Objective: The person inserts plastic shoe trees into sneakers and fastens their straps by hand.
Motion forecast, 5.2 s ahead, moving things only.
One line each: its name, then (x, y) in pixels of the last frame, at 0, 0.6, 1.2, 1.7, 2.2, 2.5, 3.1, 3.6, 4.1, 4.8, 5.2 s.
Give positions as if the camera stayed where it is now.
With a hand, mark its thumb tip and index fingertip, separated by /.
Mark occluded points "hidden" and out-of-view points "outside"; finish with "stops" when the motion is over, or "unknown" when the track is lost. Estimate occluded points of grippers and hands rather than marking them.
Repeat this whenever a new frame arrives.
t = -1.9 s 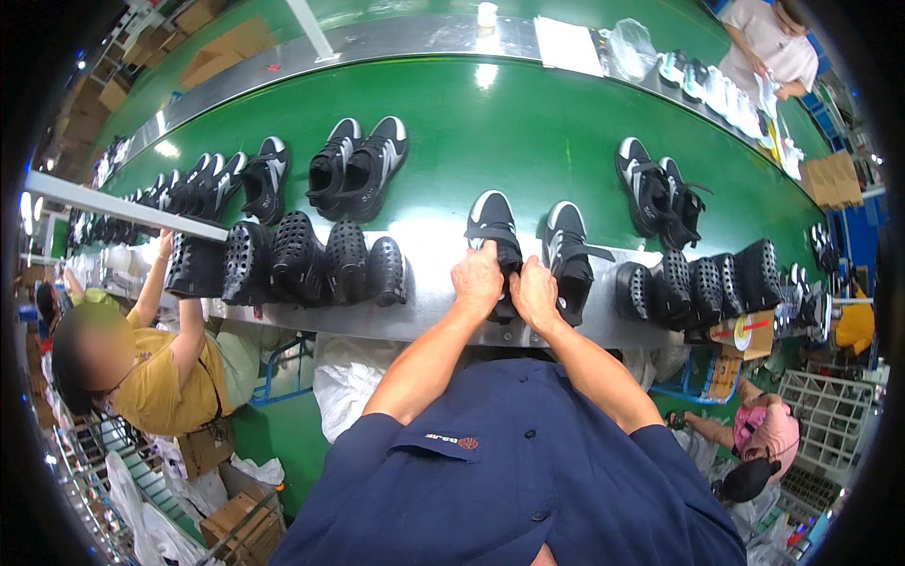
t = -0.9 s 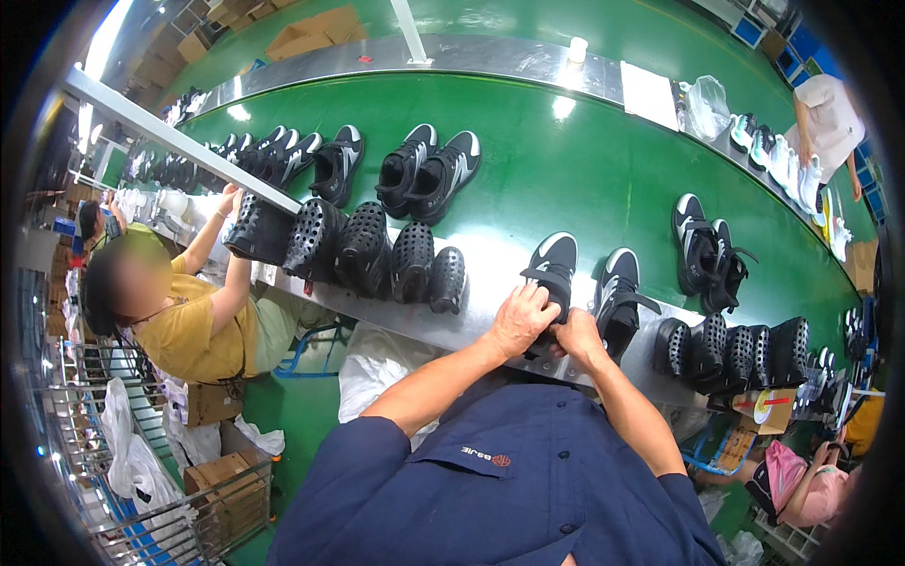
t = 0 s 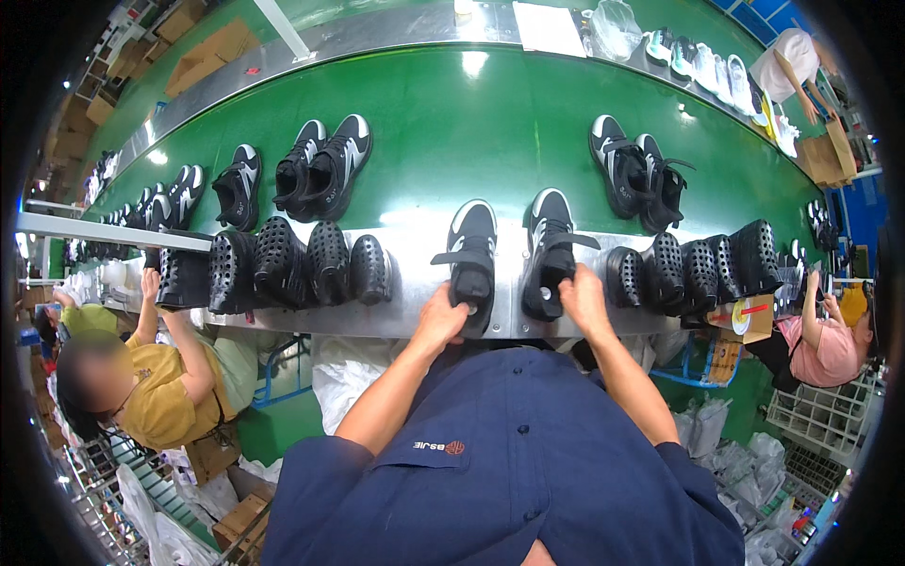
black and grey strap sneaker: (472, 263) (483, 243) (399, 134) (385, 150) stops
black and grey strap sneaker: (549, 255) (523, 247) (441, 148) (430, 154) stops
black and grey strap sneaker: (618, 166) (618, 166) (614, 161) (584, 152) (461, 249) (470, 242) (464, 248) stops
black and grey strap sneaker: (659, 183) (659, 183) (652, 177) (614, 178) (520, 252) (517, 255) (514, 261) (512, 263) (512, 269) (510, 263) (530, 260)
left hand: (467, 303)/(449, 285) (516, 334)/(518, 308) (395, 211)/(399, 184) (462, 257)/(456, 235) (442, 265)/(435, 248) (499, 276)/(498, 238) (493, 233)/(494, 224) (509, 218)/(495, 236) (509, 226)/(487, 240) (516, 274)/(516, 264) (511, 285)/(515, 269)
right hand: (558, 282)/(567, 277) (531, 289)/(538, 280) (613, 218)/(620, 185) (581, 187)/(586, 185) (532, 300)/(542, 275) (730, 298)/(749, 302) (711, 283)/(724, 287) (528, 286)/(531, 285) (513, 269)/(529, 259) (521, 290)/(524, 288) (523, 291)/(534, 291)

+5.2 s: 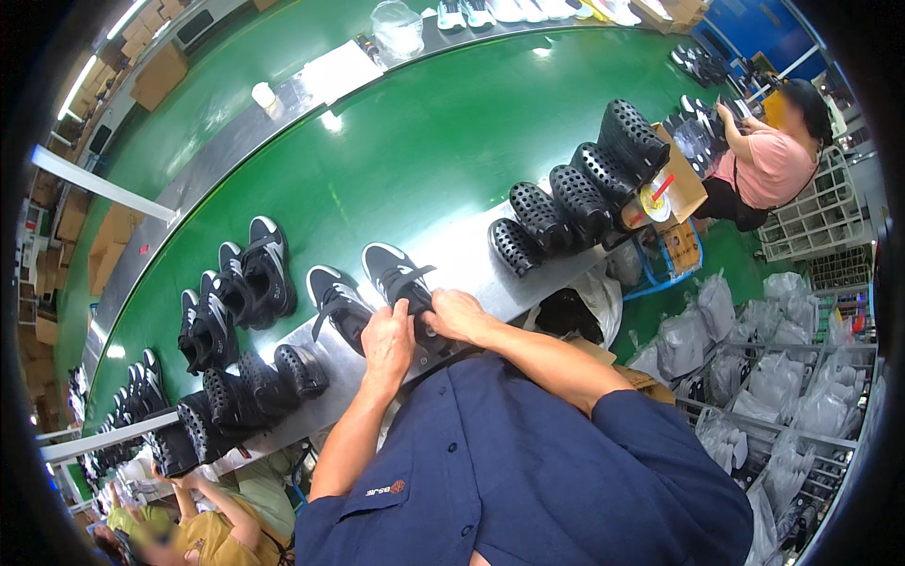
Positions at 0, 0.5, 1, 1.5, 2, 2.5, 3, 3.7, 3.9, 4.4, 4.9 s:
black perforated plastic shoe tree: hidden (604, 176) (462, 305) (431, 302) hidden hidden hidden hidden hidden hidden hidden
black perforated plastic shoe tree: hidden hidden hidden hidden hidden hidden (197, 433) (356, 346) (391, 372) (394, 366) (398, 344)
left hand: (409, 319)/(403, 304) (396, 311)/(394, 300) (398, 304)/(397, 293) (423, 292)/(425, 283) (415, 307)/(384, 274) (408, 328)/(400, 336) (215, 451)/(199, 460) (340, 366)/(315, 354) (358, 334)/(360, 324) (364, 328)/(361, 322) (376, 323)/(370, 311)
right hand: (427, 317)/(440, 309) (611, 193)/(638, 187) (492, 317)/(526, 314) (428, 308)/(444, 297) (443, 293)/(447, 281) (446, 287)/(447, 278) (443, 309)/(457, 301) (372, 342)/(374, 343) (382, 370)/(399, 350) (408, 380)/(433, 357) (418, 357)/(448, 337)

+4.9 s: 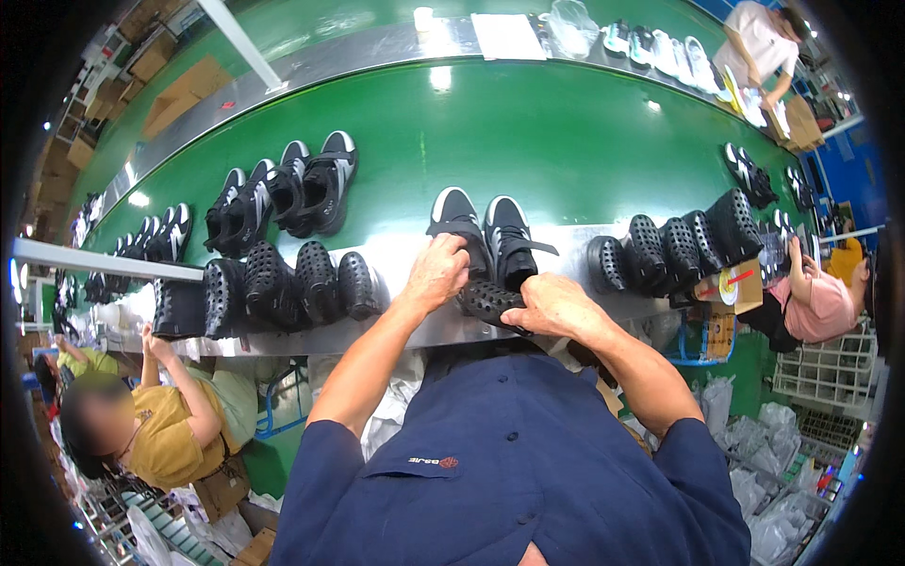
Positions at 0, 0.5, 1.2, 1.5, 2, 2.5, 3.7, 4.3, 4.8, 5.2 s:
black and grey strap sneaker: (461, 241) (449, 257) (448, 263) (444, 263) (448, 273) (434, 340) (457, 352) (456, 350) (436, 343) (419, 287)
black perforated plastic shoe tree: (491, 301) (474, 278) hidden hidden hidden hidden hidden hidden hidden hidden
left hand: (464, 274)/(465, 261) (465, 266)/(460, 262) (446, 288)/(441, 259) (446, 271)/(450, 264) (440, 308)/(410, 287) (398, 380)/(385, 335) (395, 364)/(415, 316) (393, 354)/(416, 312) (397, 373)/(383, 325) (432, 323)/(412, 311)
right hand: (506, 321)/(538, 317) (468, 297)/(483, 285) (476, 288)/(490, 274) (469, 292)/(483, 283) (464, 302)/(479, 299) (462, 337)/(457, 322) (442, 340)/(452, 333) (432, 340)/(444, 334) (436, 315)/(453, 304) (443, 314)/(441, 290)

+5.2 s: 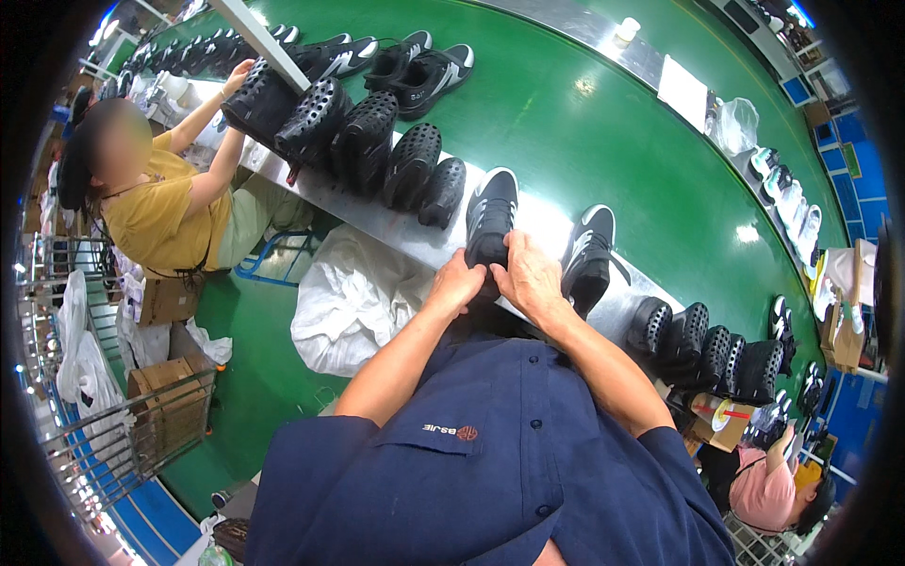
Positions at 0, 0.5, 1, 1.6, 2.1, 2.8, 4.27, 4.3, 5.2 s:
left hand: (479, 269)/(464, 248) (481, 261)/(468, 241) (489, 248)/(491, 237) (483, 249)/(481, 236) (566, 288)/(551, 280) (569, 295)/(540, 286) (563, 284)/(552, 282) (562, 288)/(552, 280) (544, 286)/(537, 267)
right hand: (499, 267)/(513, 245) (499, 256)/(512, 250) (502, 263)/(516, 263) (499, 271)/(506, 284) (551, 295)/(553, 309) (545, 294)/(540, 297) (566, 295)/(563, 303) (567, 298)/(565, 306) (577, 284)/(588, 278)

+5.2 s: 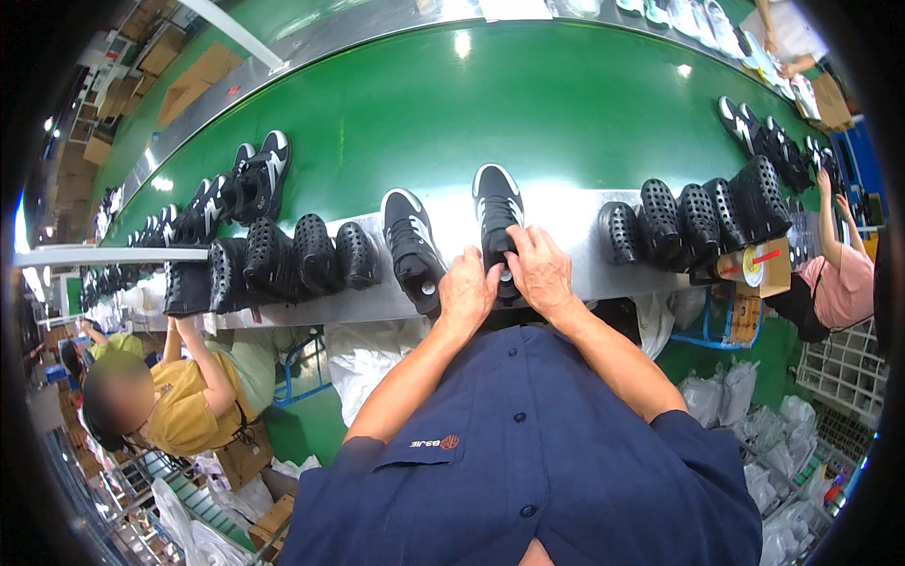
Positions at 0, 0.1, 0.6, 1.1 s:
black and grey strap sneaker: (414, 252) (414, 252) (410, 248) (432, 239)
black and grey strap sneaker: (501, 229) (500, 229) (501, 232) (479, 234)
left hand: (494, 269)/(476, 258) (490, 265)/(476, 260) (449, 311)/(444, 281) (501, 303)/(487, 285)

